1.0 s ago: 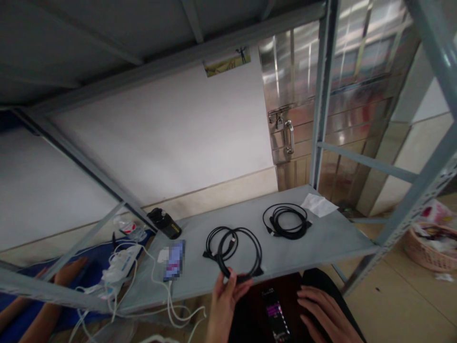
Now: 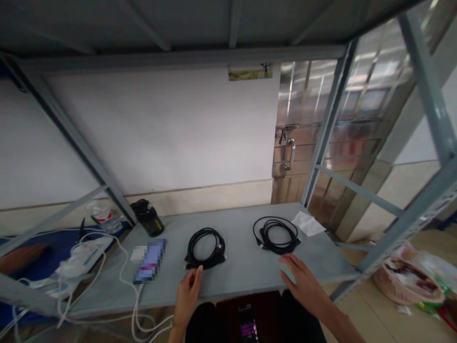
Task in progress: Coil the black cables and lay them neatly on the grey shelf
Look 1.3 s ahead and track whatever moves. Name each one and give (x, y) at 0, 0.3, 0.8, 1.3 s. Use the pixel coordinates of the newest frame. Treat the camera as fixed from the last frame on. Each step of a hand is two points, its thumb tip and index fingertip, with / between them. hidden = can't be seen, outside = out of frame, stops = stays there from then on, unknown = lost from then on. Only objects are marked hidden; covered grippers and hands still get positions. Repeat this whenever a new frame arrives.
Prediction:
right hand: (282, 271)/(278, 263) (257, 246)/(264, 239) (271, 227)/(271, 228) (279, 245)/(278, 240)

